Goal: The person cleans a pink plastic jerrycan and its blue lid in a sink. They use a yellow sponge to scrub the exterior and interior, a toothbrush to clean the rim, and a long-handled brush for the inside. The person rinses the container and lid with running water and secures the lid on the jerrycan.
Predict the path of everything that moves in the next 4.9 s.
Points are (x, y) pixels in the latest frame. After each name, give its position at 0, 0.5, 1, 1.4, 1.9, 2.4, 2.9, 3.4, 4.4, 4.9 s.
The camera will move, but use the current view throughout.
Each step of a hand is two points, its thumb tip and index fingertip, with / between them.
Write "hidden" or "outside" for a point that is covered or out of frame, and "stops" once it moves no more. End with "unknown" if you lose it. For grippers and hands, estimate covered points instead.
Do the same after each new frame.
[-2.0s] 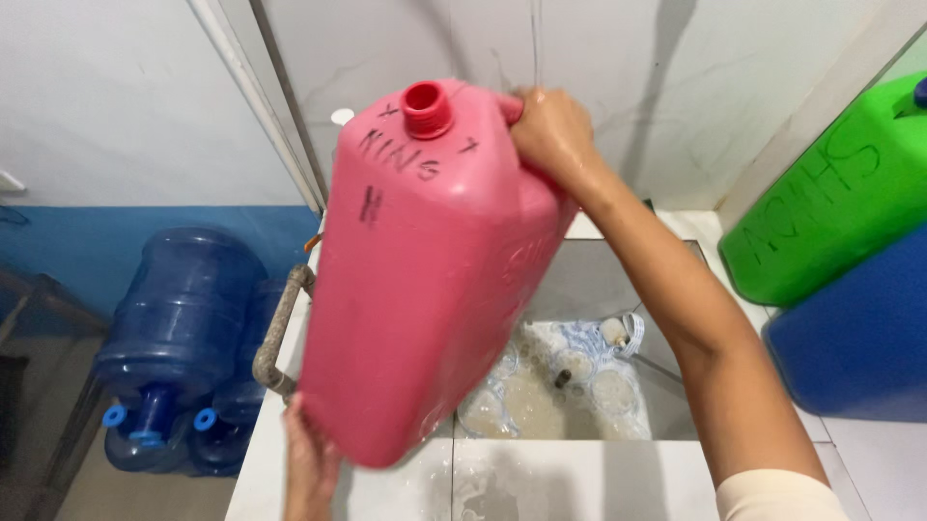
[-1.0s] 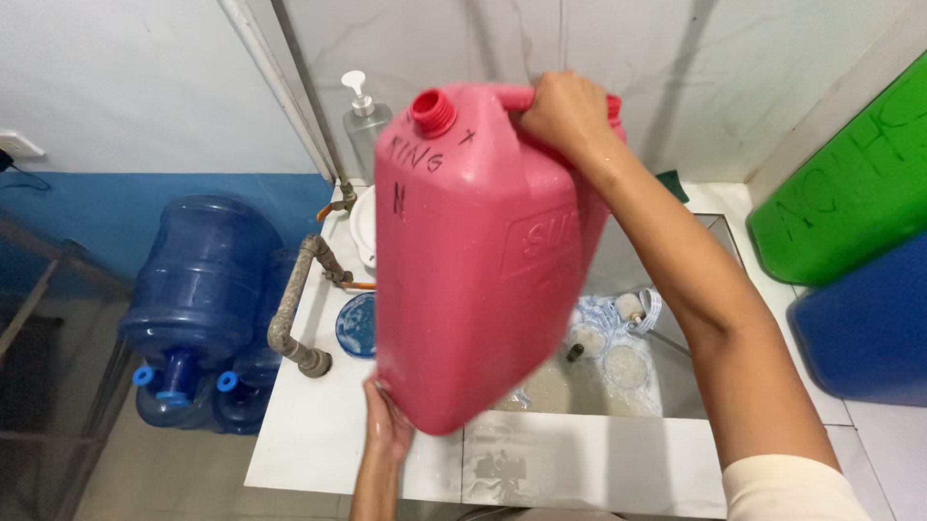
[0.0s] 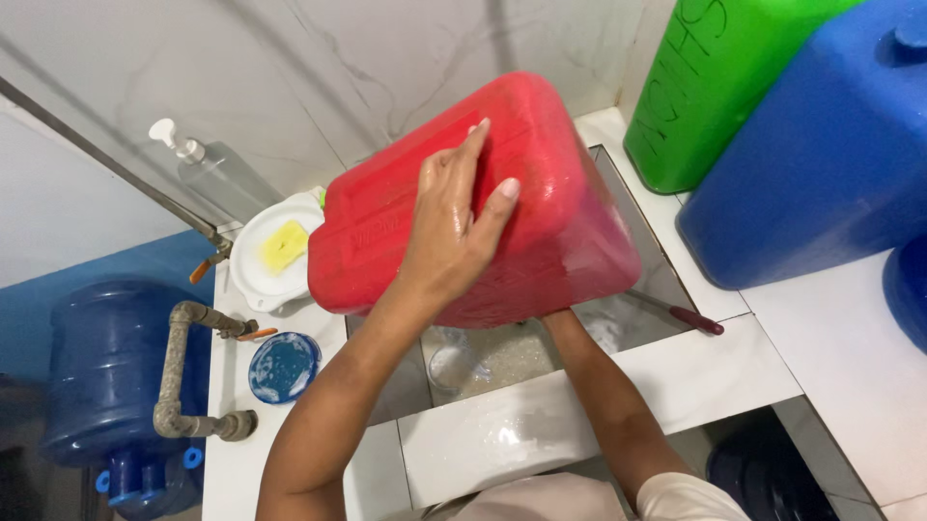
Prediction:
pink plastic jerrycan: (485, 217) (488, 279) (465, 279) (466, 284) (464, 273) (464, 284) (460, 292) (461, 282) (481, 288) (483, 290)
long-handled brush: (655, 304) (655, 304) (655, 304) (585, 267) (440, 171) (424, 223) (597, 229) (537, 277) (337, 142) (497, 163)
left hand: (509, 184)/(479, 121) (445, 244)/(427, 227) (436, 270)/(420, 265) (435, 271)/(421, 268) (436, 268)/(422, 264) (437, 270)/(422, 266) (438, 275)/(424, 267) (436, 268)/(424, 265) (473, 287)/(464, 280) (473, 297)/(462, 288)
right hand: (545, 217)/(551, 201) (544, 214)/(556, 182) (641, 279)/(650, 266) (666, 313)/(660, 294) (596, 199)/(603, 192) (617, 136)/(630, 160) (890, 101)/(851, 139) (723, 128)/(719, 157) (589, 217)/(579, 242) (543, 251)/(553, 270)

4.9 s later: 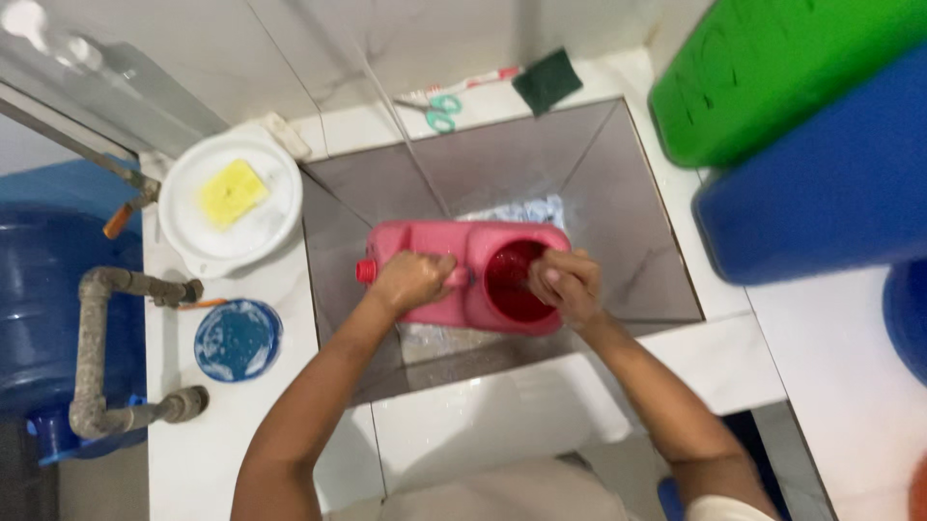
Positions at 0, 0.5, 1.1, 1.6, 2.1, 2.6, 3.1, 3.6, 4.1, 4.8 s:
pink plastic jerrycan: (466, 275) (462, 272) (459, 265) (468, 259) (482, 272) (492, 266) (483, 288) (481, 286) (471, 275) (469, 276)
long-handled brush: (527, 281) (516, 267) (548, 241) (518, 236) (573, 254) (602, 148) (736, 154) (620, 217) (535, 247) (512, 264)
left hand: (453, 283)/(441, 271) (449, 279)/(437, 268) (443, 258)/(432, 250) (457, 256)/(449, 250) (494, 226)/(490, 230) (502, 244)/(491, 243) (482, 266)/(476, 261) (465, 266)/(461, 257) (461, 264)/(458, 258) (458, 268)/(456, 262)
right hand: (548, 267)/(558, 289) (522, 247)/(535, 267) (706, 171)/(673, 205) (609, 181)/(595, 205) (831, 87)/(774, 133) outside outside (806, 52)/(784, 82) (611, 170)/(591, 194) (560, 205)/(557, 226)

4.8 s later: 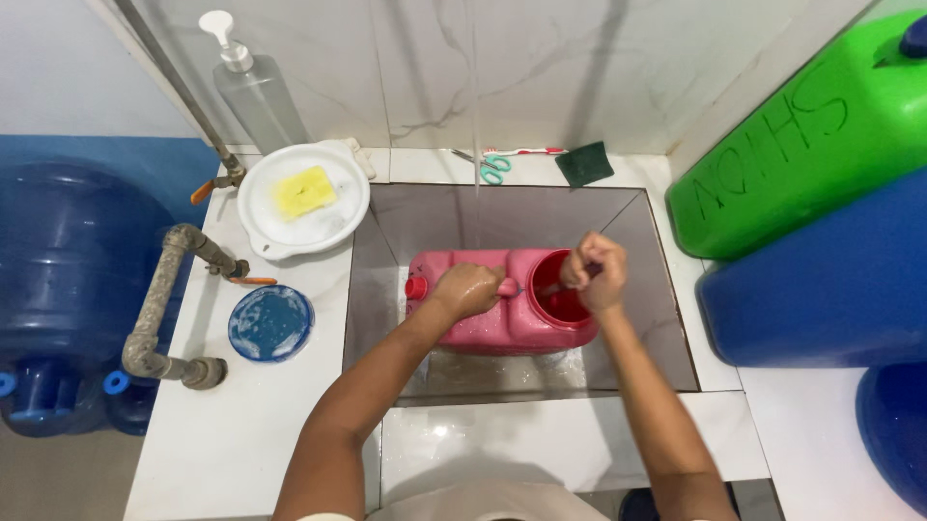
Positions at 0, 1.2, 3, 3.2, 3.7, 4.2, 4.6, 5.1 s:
pink plastic jerrycan: (501, 304) (498, 310) (501, 305) (487, 306) (472, 310) (476, 305) (473, 293) (443, 211)
long-handled brush: (558, 287) (564, 274) hidden (650, 349) (586, 456) stops
left hand: (494, 295)/(491, 291) (484, 290)/(478, 282) (499, 268)/(503, 269) (473, 268)/(467, 274) (450, 275)/(430, 267) (461, 267)/(452, 249) (457, 251)/(455, 255) (378, 302)/(401, 302)
right hand: (605, 247)/(598, 264) (590, 211)/(584, 229) unknown

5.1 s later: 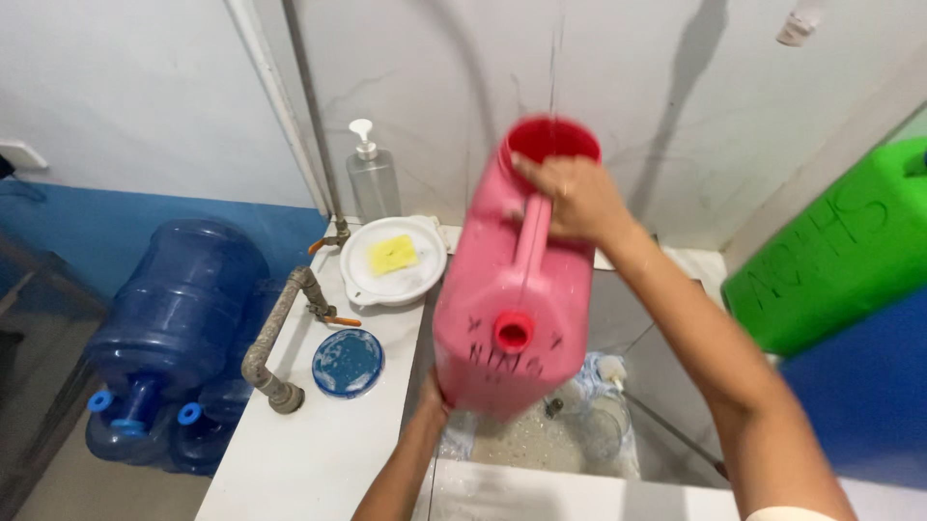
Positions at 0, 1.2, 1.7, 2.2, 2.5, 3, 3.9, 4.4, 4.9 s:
pink plastic jerrycan: (517, 275) (462, 333) (514, 305) (624, 315) (667, 325) (679, 324) (684, 326) (679, 323) (681, 311)
orange valve lever on thick pipe: (345, 321) (345, 321) (345, 321) (345, 321) (331, 318) (309, 300) (304, 303) (312, 306) (343, 321)
left hand: (445, 358)/(464, 361) (326, 438)/(350, 431) (325, 380)/(343, 364) (414, 266)/(411, 256) (346, 299)/(348, 301) (304, 295)/(306, 293) (323, 306)/(295, 300) (331, 311)/(305, 298) (388, 283)/(368, 269)
right hand: (514, 224)/(516, 163) (509, 184)/(525, 182) (593, 239)/(592, 226) (580, 346)/(568, 328) (573, 349)/(562, 332) (581, 349)/(571, 332) (591, 341)/(582, 324) (591, 336)/(581, 318) (593, 333)/(580, 315)

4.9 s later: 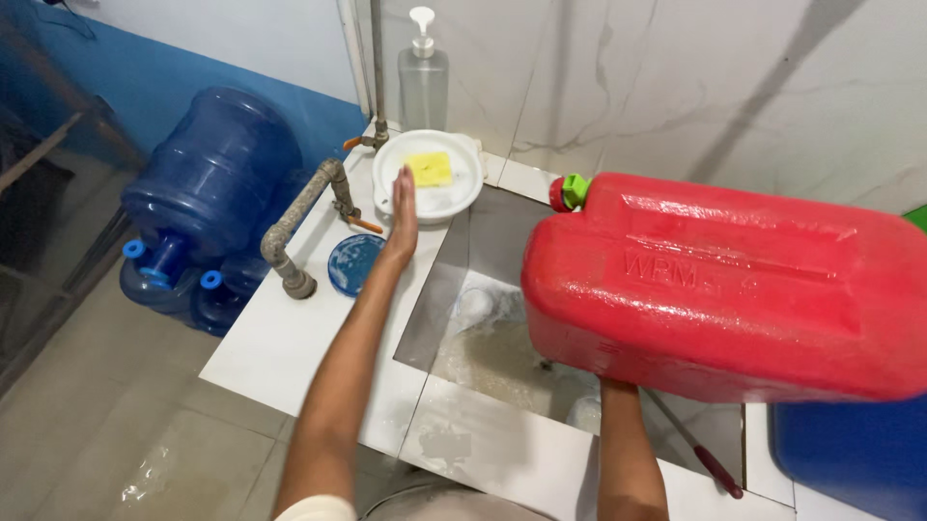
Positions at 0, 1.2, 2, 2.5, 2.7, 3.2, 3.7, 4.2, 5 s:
pink plastic jerrycan: (724, 289) (606, 320) (561, 308) (511, 294) (463, 288) (471, 290) (469, 287) (453, 293) (609, 381)
left hand: (422, 190)/(405, 172) (570, 240)/(577, 214) (564, 274)/(568, 262) (433, 262)/(431, 239) (365, 266)/(358, 246) (380, 308)/(369, 294) (372, 315)/(364, 305) (361, 310)/(362, 306) (637, 390)/(641, 380)
right hand: (621, 291)/(612, 270) (686, 291)/(718, 270) (577, 203)/(571, 208) (574, 192)/(569, 194) (575, 180)/(569, 187) (551, 225)/(550, 219) (571, 200)/(555, 195) (587, 173)/(578, 175) (567, 187)/(564, 194)

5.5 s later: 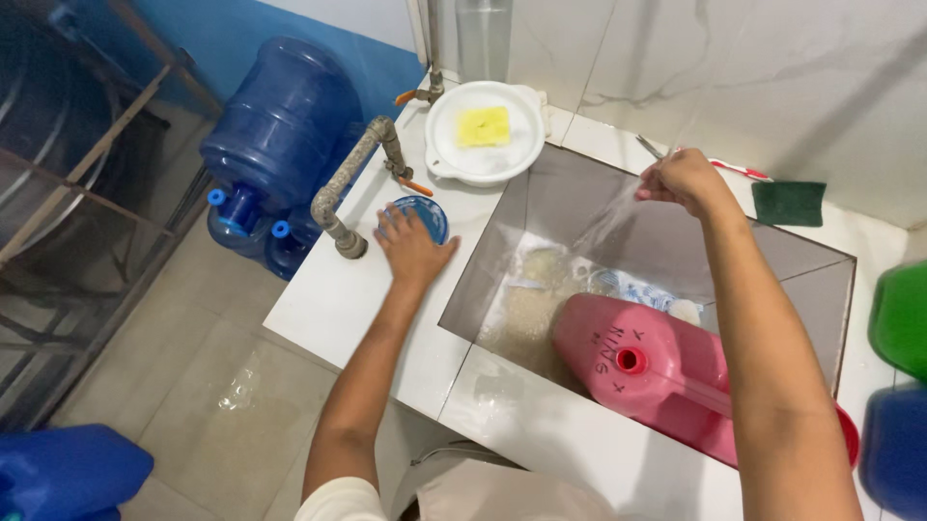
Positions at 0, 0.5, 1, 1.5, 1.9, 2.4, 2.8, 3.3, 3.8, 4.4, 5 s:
large round blue lid: (414, 223) (497, 220) (634, 227) (628, 228) (650, 198) (626, 214) (634, 187) (670, 178) (663, 185) (674, 173) (639, 181)
left hand: (464, 244)/(416, 209) (518, 262)/(479, 201) (616, 206)/(621, 210) (635, 205)/(639, 202) (612, 239)/(623, 232) (622, 215)/(624, 207) (626, 223)/(627, 215) (608, 204)/(617, 181) (441, 124)/(412, 102) (513, 136)/(496, 118) (609, 155)/(610, 164)
right hand: (655, 170)/(646, 178) (644, 168)/(639, 173) (654, 167)/(642, 176) (648, 166)/(637, 180) (655, 169)/(642, 180) (654, 164)/(644, 173) (658, 164)/(645, 172) (647, 228)/(632, 205) (644, 235)/(628, 214) (638, 229)/(629, 211) (606, 223)/(643, 181)

